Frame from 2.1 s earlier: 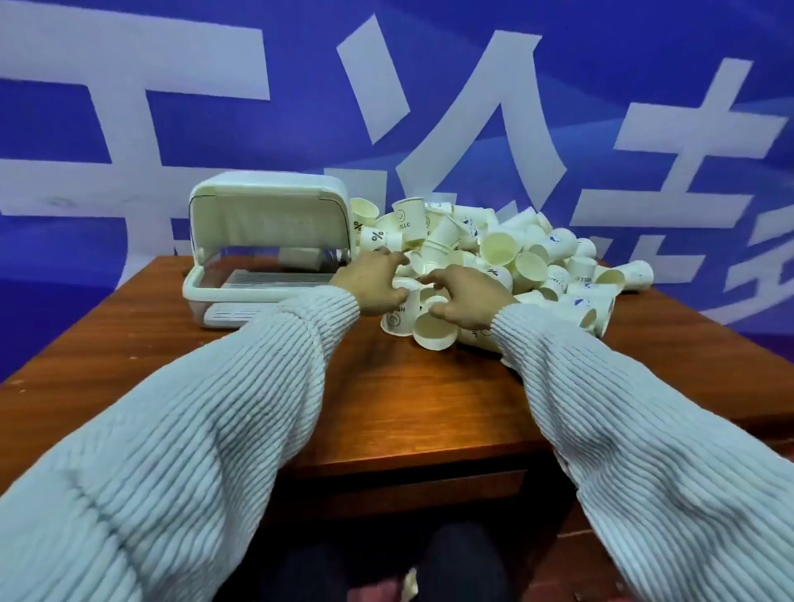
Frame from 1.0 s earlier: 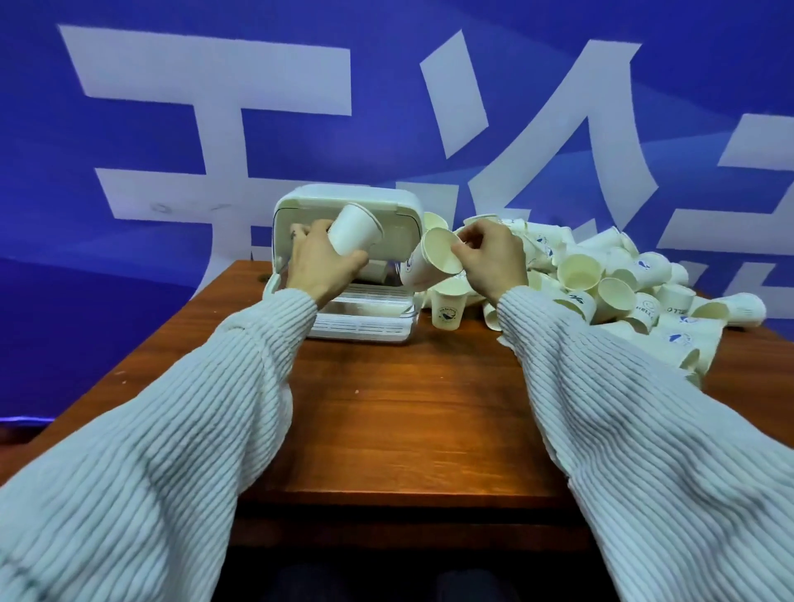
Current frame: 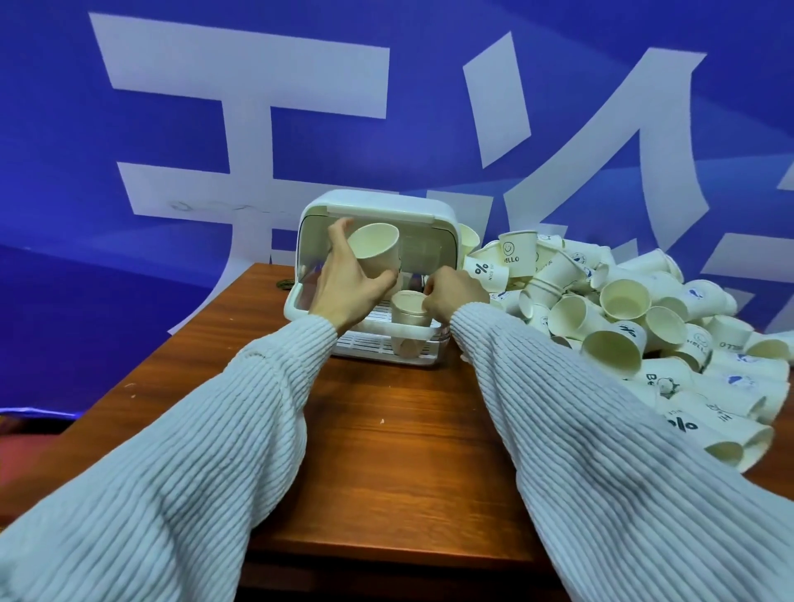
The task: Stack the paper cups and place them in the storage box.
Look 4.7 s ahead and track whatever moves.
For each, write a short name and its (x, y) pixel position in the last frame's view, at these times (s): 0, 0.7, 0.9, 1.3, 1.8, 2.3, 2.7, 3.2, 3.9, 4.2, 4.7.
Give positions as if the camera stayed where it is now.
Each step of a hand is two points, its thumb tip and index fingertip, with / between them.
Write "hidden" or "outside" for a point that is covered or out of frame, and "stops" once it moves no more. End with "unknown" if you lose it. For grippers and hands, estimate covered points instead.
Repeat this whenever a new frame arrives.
white paper cup with smiley print: (376, 249) (419, 264) (424, 301) (420, 302) (416, 303) (416, 303) (416, 303) hidden hidden hidden hidden
white paper cup with cartoon print: hidden hidden hidden hidden (624, 403) (626, 412) (606, 389) (464, 284) (354, 261) (362, 254) (413, 270)
paper cup with percent sign: hidden hidden hidden hidden (693, 444) (692, 453) (672, 421) (549, 316) (417, 279) (407, 299) hidden
left hand: (392, 274)/(354, 225) (430, 289)/(409, 238) (443, 285)/(412, 280) (461, 285)/(443, 262) (618, 387)/(608, 353) (620, 443)/(630, 379) (614, 426)/(587, 361) (482, 301)/(441, 235) (372, 267)/(328, 227) (380, 260)/(338, 223) (423, 283)/(403, 241)
right hand: (436, 304)/(426, 298) (463, 279)/(464, 290) (480, 283)/(480, 291) (543, 289)/(537, 295) (666, 342)/(659, 349) (711, 459)/(675, 419) (687, 397)/(676, 396) (583, 307)/(587, 328) (443, 279)/(441, 286) (432, 293)/(434, 294) (482, 250)/(478, 270)

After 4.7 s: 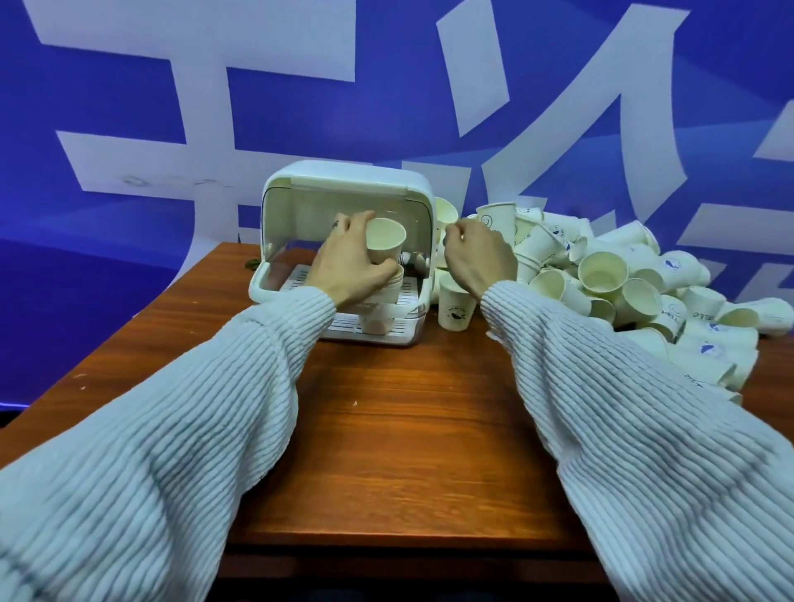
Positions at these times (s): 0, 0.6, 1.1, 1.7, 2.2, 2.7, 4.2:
white paper cup with cartoon print: (385, 246) (386, 261) (388, 275) (388, 275) hidden hidden hidden
paper cup with blue logo: (455, 304) (452, 293) (499, 320) (449, 307) (322, 249) (350, 229) (384, 267)
paper cup with percent sign: hidden hidden (590, 364) (546, 313) (395, 234) (385, 268) hidden
white paper cup: hidden hidden hidden (460, 324) (460, 324) (460, 324) (481, 291)
left hand: (396, 260)/(374, 216) (442, 305)/(433, 255) (516, 339)/(482, 265) (467, 304)/(430, 262) (342, 249)/(295, 222) (368, 236)/(333, 199) (518, 287)/(474, 240)
right hand: (457, 224)/(453, 245) (469, 287)/(475, 295) (562, 309)/(563, 305) (578, 292)/(588, 312) (426, 222)/(419, 212) (403, 254)/(400, 260) (560, 279)/(567, 278)

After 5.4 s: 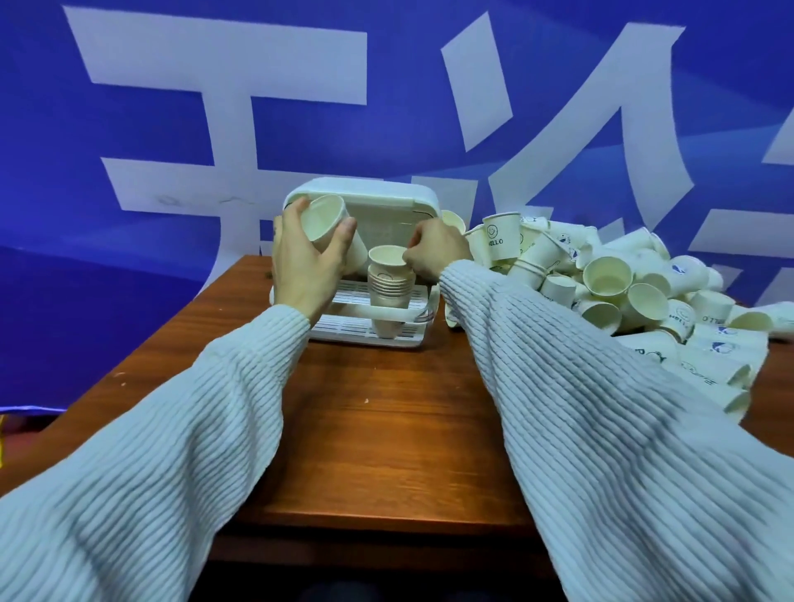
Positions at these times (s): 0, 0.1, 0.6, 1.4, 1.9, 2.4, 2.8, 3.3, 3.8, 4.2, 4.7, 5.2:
white paper cup: (334, 232) (338, 231) (395, 232) (389, 268) (389, 268) hidden hidden hidden hidden hidden hidden hidden
white paper cup: (524, 367) (524, 367) (524, 367) (524, 367) (517, 353) (404, 245) (327, 234) (342, 234) (389, 245) (394, 262) (386, 261) (386, 261)
white paper cup: hidden hidden hidden (582, 358) (573, 356) (495, 246) (396, 234) (382, 264) hidden hidden hidden hidden
white paper cup with cartoon print: (639, 351) (639, 351) (639, 351) (639, 351) (639, 351) (639, 351) (639, 351) (639, 351) (639, 351) (639, 351) (654, 352) (669, 354)
white paper cup with lettering: (699, 391) (699, 391) (699, 391) (699, 391) (699, 391) (699, 391) (699, 391) (699, 391) (699, 391) (699, 391) (706, 398) (713, 405)
left hand: (350, 219)/(308, 198) (356, 219)/(314, 196) (406, 232)/(406, 208) (499, 343)/(505, 315) (505, 330)/(504, 327) (382, 221)/(387, 219) (298, 209)/(307, 203) (315, 211)/(326, 206) (362, 234)/(370, 230) (374, 246)/(371, 246) (573, 292)/(568, 293) (645, 372)/(653, 329)
right hand: (415, 257)/(411, 253) (410, 266)/(408, 262) (445, 249)/(451, 259) (520, 319)/(542, 332) (555, 340)/(576, 340) (529, 243)/(515, 252) (428, 222)/(422, 214) (402, 260)/(398, 260) (417, 251)/(404, 253) (432, 256)/(428, 253) (577, 310)/(572, 324) (737, 419)/(706, 381)

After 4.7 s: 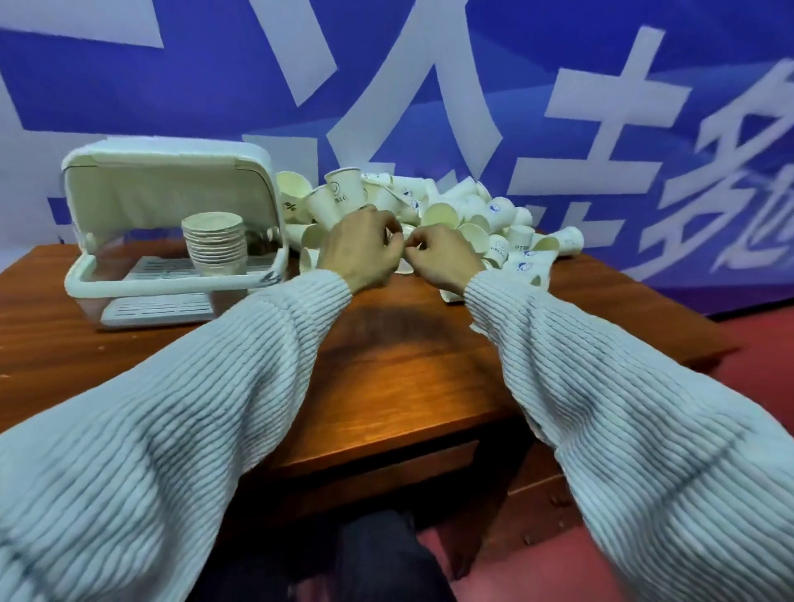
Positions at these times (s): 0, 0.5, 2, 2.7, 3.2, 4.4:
white paper cup with cartoon print: (473, 277) (484, 277) (82, 161) (164, 159) (220, 216) (211, 217)
white paper cup with lettering: (507, 305) (512, 310) (217, 168) (210, 221) hidden hidden
paper cup with percent sign: (324, 269) (324, 269) (324, 269) hidden hidden (294, 250)
white paper cup: (371, 260) (371, 260) (371, 260) (371, 260) (371, 260) (330, 255)
left hand: (398, 233)/(397, 236) (470, 296)/(474, 259) (130, 182)/(40, 138) (191, 179)/(130, 125) (236, 217)/(202, 192) (316, 284)/(303, 262)
right hand: (407, 250)/(406, 263) (531, 318)/(512, 294) (257, 173)/(254, 147) (238, 215)/(225, 218) (248, 202)/(230, 214) (320, 266)/(328, 238)

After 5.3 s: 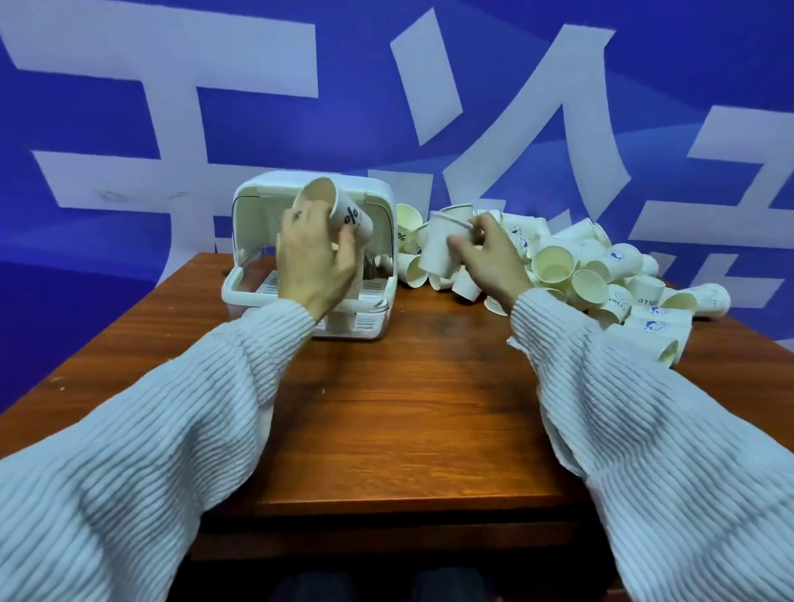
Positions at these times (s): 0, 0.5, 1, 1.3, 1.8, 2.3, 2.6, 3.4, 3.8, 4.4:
paper cup with percent sign: (335, 211) (269, 197) (336, 211) (339, 241) (336, 237) (336, 237) (336, 237) (336, 237) (336, 237) hidden
white paper cup: (444, 243) (333, 232) hidden hidden hidden hidden hidden hidden hidden hidden
paper cup with blue logo: (645, 348) (645, 348) (645, 348) (645, 348) (645, 348) (629, 348) (606, 369) (572, 336) (556, 331) (359, 208)
paper cup with blue logo: (646, 325) (646, 325) (646, 325) (646, 325) (646, 325) (646, 325) (646, 325) (646, 325) (592, 354) (426, 208)
left hand: (345, 227)/(334, 228) (260, 202)/(267, 205) (328, 202)/(340, 190) (354, 259)/(351, 248) (446, 269)/(438, 253) (581, 327)/(569, 306) (606, 383)/(604, 306) (573, 362)/(559, 302) (556, 357)/(543, 298) (377, 232)/(334, 180)
right hand: (450, 237)/(461, 235) (336, 231)/(352, 239) (319, 266)/(359, 210) (333, 281)/(359, 211) (416, 304)/(434, 244) (637, 363)/(621, 332) (603, 351)/(586, 339) (659, 326)/(677, 336) (590, 343)/(570, 321) (459, 213)/(446, 222)

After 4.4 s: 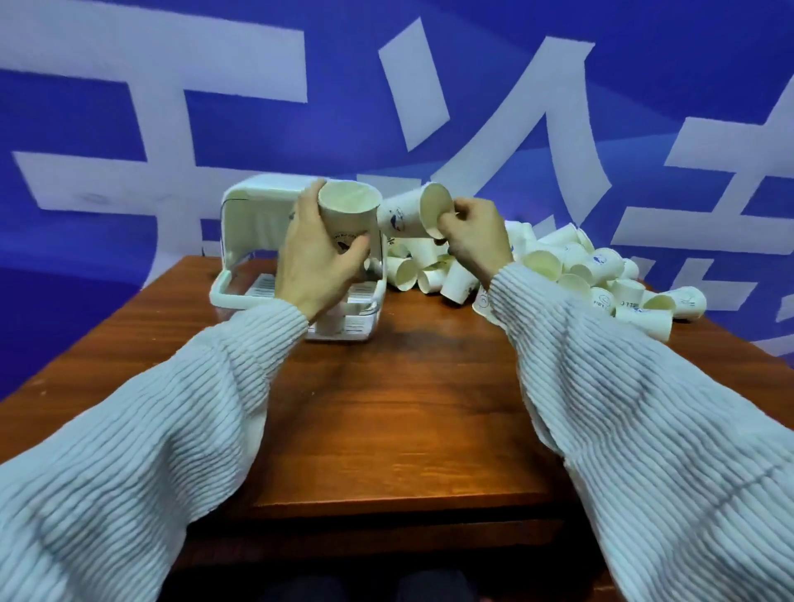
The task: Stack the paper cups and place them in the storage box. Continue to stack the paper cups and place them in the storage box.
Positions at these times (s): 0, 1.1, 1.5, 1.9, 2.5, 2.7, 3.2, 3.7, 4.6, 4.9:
paper cup with blue logo: (349, 212) (316, 210) hidden hidden hidden hidden hidden hidden hidden hidden
paper cup with blue logo: (414, 212) (314, 235) hidden hidden hidden hidden hidden hidden hidden hidden
stack of nested paper cups: (331, 310) (331, 310) (329, 272) (351, 257) stops
white paper cup: hidden hidden (526, 302) (526, 302) (526, 302) (526, 302) (524, 301) (500, 312) (462, 311) (337, 243)
white paper cup: hidden hidden (567, 289) (567, 289) (567, 289) (567, 289) (567, 289) (553, 297) (526, 310) (408, 257)
left hand: (367, 236)/(324, 185) (339, 225)/(314, 191) (343, 276)/(314, 218) (370, 253)/(333, 230) (366, 240)/(338, 214) (402, 248)/(395, 229) (479, 337)/(476, 313) (485, 345)/(469, 297) (481, 327)/(449, 276) (355, 250)/(313, 217)
right hand: (447, 218)/(434, 227) (352, 224)/(346, 258) (362, 248)/(356, 246) (366, 274)/(364, 261) (392, 286)/(391, 272) (428, 293)/(426, 281) (525, 318)/(523, 315) (517, 306)/(509, 301) (546, 293)/(540, 291) (438, 247)/(429, 260)

